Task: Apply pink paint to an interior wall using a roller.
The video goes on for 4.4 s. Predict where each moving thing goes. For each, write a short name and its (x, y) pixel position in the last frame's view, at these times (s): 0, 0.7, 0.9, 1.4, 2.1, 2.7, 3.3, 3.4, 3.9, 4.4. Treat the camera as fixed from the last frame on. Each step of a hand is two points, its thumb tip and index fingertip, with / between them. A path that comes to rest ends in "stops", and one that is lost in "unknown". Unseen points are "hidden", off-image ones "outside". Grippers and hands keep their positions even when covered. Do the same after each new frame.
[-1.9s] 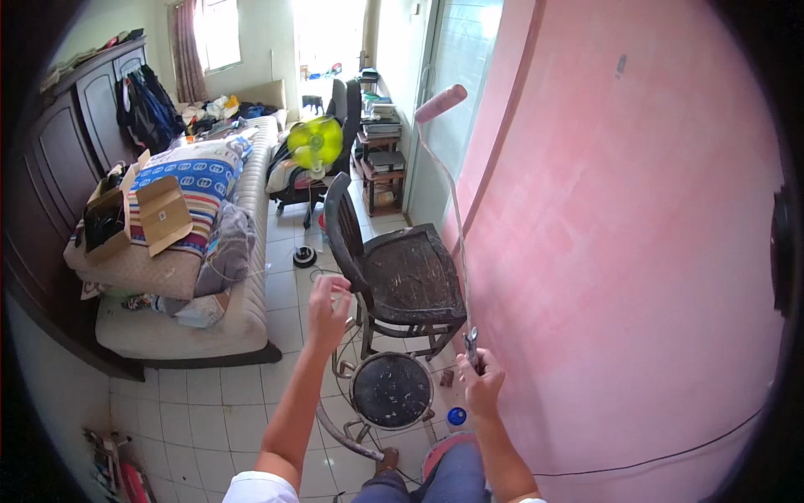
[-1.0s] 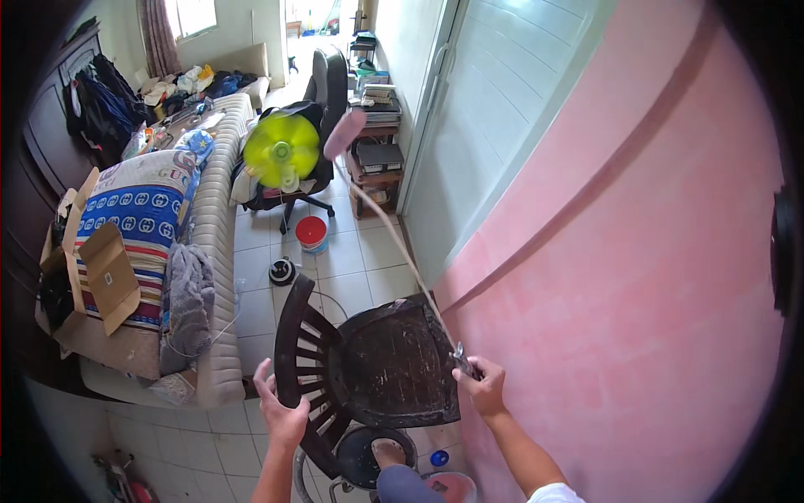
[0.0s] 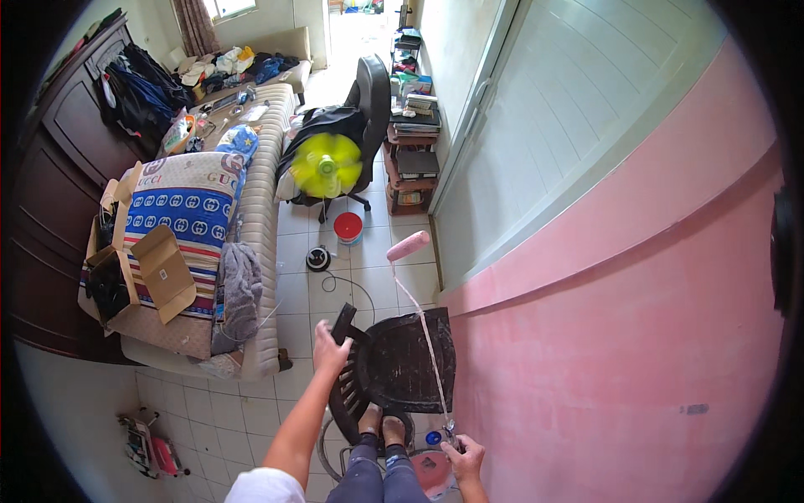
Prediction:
long-handled pink paint roller: (408, 245) (386, 260) (367, 261) (393, 194) (435, 115) (433, 101) outside outside hidden hidden
dark wooden chair: (389, 362) (372, 347) (360, 345) (363, 337) (363, 337) (363, 337) hidden hidden hidden hidden
left hand: (347, 341)/(325, 321) (325, 306)/(309, 299) (307, 304)/(291, 297) (291, 333)/(276, 311) (290, 342)/(276, 318) (351, 294)/(342, 275) (497, 24)/(509, 40) outside unknown
right hand: (444, 443)/(449, 445) (433, 449)/(440, 449) (423, 448)/(431, 449) (453, 439)/(464, 435) (496, 336)/(505, 339) (501, 285)/(502, 288) (541, 65)/(554, 90) (543, 27)/(559, 45) outside outside/(656, 8)

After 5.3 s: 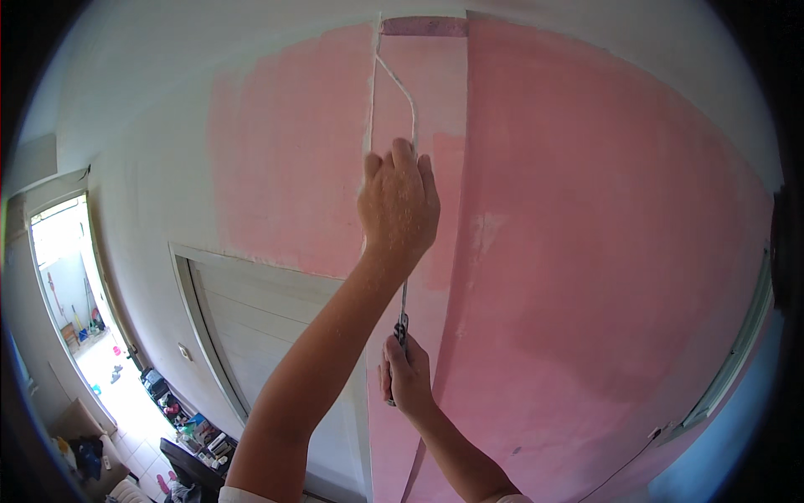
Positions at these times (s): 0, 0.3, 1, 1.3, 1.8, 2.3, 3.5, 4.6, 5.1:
long-handled pink paint roller: (423, 26) (414, 22) (408, 50) (398, 168) (399, 65) (390, 300) (394, 215) (392, 354) (415, 316)
left hand: (422, 163)/(411, 160) (427, 121)/(389, 95) (412, 150)/(372, 127) (402, 284)/(364, 258) (399, 174)/(363, 149) (391, 392)/(371, 374) (400, 326)/(386, 312) (392, 429)/(382, 423) (400, 410)/(394, 408)
right hand: (388, 337)/(386, 355) (387, 317)/(383, 337) (364, 331)/(364, 353) (358, 425)/(357, 438) (352, 357)/(351, 379) (366, 484)/(366, 497) (369, 440)/(379, 463) outside (357, 497)/outside

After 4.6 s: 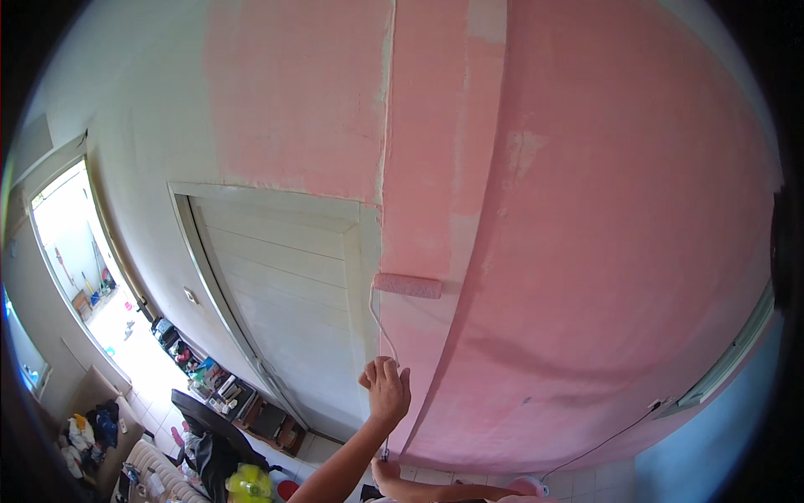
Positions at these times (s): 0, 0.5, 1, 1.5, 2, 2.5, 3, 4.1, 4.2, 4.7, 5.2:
long-handled pink paint roller: (408, 285) (436, 244) (462, 167) (474, 165) (483, 104) (472, 138) (485, 58) outside outside outside outside
left hand: (407, 369)/(396, 362) (417, 349)/(411, 347) (451, 289)/(439, 274) (459, 282)/(445, 268) (469, 244)/(464, 233) (457, 266)/(445, 251) (481, 198)/(466, 174) (503, 104)/(481, 51) (499, 81)/(476, 30) (495, 85)/(475, 32) (498, 63)/(473, 13)
right hand: (371, 454)/(375, 468) (365, 441)/(366, 454) (392, 400)/(399, 416) (392, 391)/(397, 407) (414, 411)/(426, 422) (398, 413)/(412, 424) (408, 377)/(427, 391) (438, 352)/(456, 359) (436, 336)/(456, 343) (422, 323)/(441, 332) (425, 304)/(446, 316)

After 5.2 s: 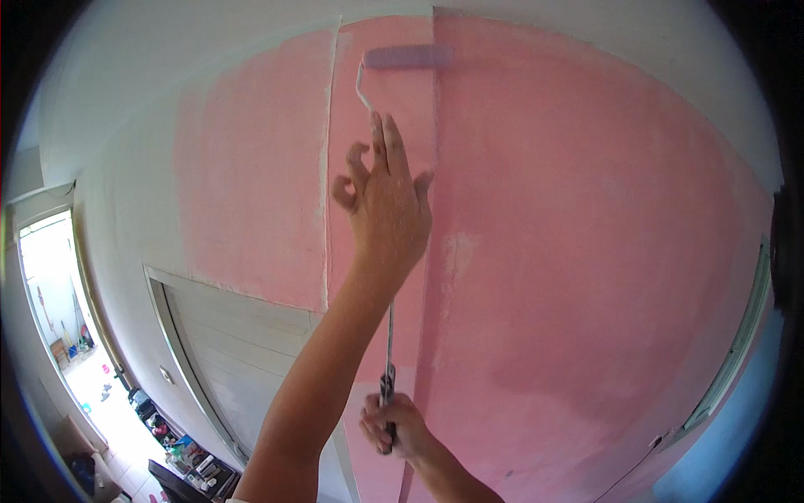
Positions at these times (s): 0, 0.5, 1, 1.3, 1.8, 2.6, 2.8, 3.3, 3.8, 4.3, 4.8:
long-handled pink paint roller: (408, 57) (403, 23) (400, 25) (396, 98) (368, 74) (352, 62) (344, 22) (357, 246) (366, 394) (409, 412) (382, 402)
left hand: (415, 170)/(385, 122) (403, 129)/(377, 81) (406, 140)/(375, 88) (398, 232)/(366, 174) (356, 213)/(336, 155) (337, 181)/(322, 129) (335, 132)/(321, 85) (345, 365)/(324, 324) (359, 469)/(344, 443) (391, 485)/(374, 456) (367, 460)/(334, 448)
right hand: (364, 410)/(386, 420) (338, 386)/(361, 397) (343, 383)/(365, 394) (341, 445)/(361, 452) (325, 432)/(345, 443) (303, 391)/(315, 405) (288, 355)/(304, 367) (325, 487)/(338, 492) outside outside outside

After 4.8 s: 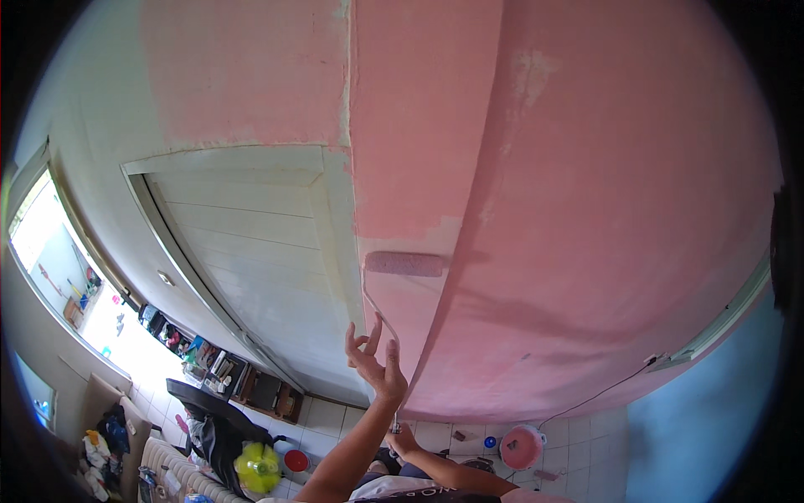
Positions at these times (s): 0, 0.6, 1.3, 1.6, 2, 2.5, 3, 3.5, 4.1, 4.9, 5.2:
long-handled pink paint roller: (404, 264) (416, 248) (410, 268) (406, 261) (409, 263) (429, 234) (440, 233) (433, 282) (373, 280) (417, 278) (419, 256)
left hand: (393, 339)/(354, 325) (408, 291)/(348, 278) (400, 312)/(364, 302) (399, 303)/(366, 298) (401, 306)/(369, 300) (415, 309)/(393, 298) (440, 293)/(413, 287) (434, 327)/(409, 322) (373, 335)/(360, 332) (391, 326)/(381, 326) (394, 314)/(384, 313)
right hand: (378, 433)/(390, 440) (369, 403)/(370, 412) (378, 427)/(382, 435) (380, 427)/(388, 433) (380, 428)/(383, 434) (385, 423)/(395, 432) (400, 416)/(409, 422) (398, 437)/(402, 443) (372, 442)/(378, 451) (376, 434)/(375, 444) (379, 424)/(381, 436)

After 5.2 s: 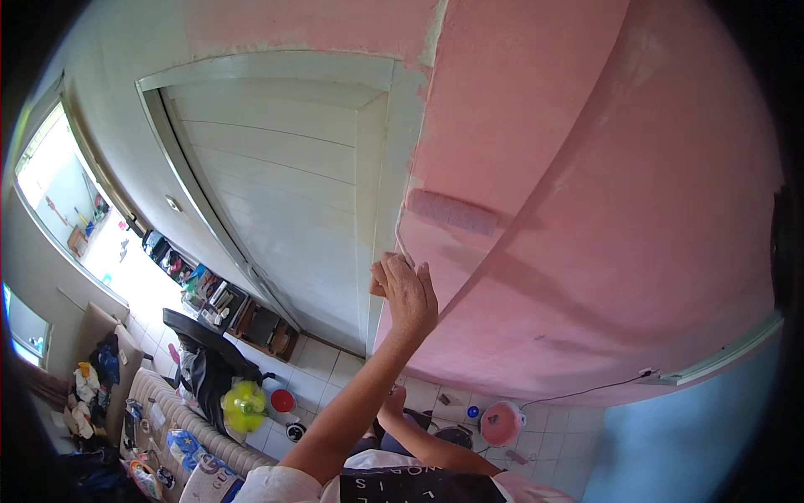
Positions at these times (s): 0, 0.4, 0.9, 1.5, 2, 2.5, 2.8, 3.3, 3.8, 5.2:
long-handled pink paint roller: (452, 213) (434, 217) (437, 239) (427, 242) (435, 220) (439, 236) (431, 266) (431, 262) (438, 226) (453, 276)
left hand: (423, 271)/(411, 268) (409, 272)/(398, 271) (407, 289)/(395, 285) (402, 288)/(390, 284) (404, 279)/(394, 276) (415, 285)/(408, 280) (409, 300)/(403, 297) (411, 301)/(406, 298) (414, 284)/(409, 277) (425, 314)/(420, 299)
right hand: (378, 383)/(378, 395) (374, 393)/(374, 403) (361, 399)/(361, 410) (361, 398)/(362, 410) (363, 385)/(363, 398) (380, 393)/(380, 403) (376, 402)/(378, 411) (384, 396)/(383, 404) (384, 376)/(390, 384) (416, 350)/(408, 342)

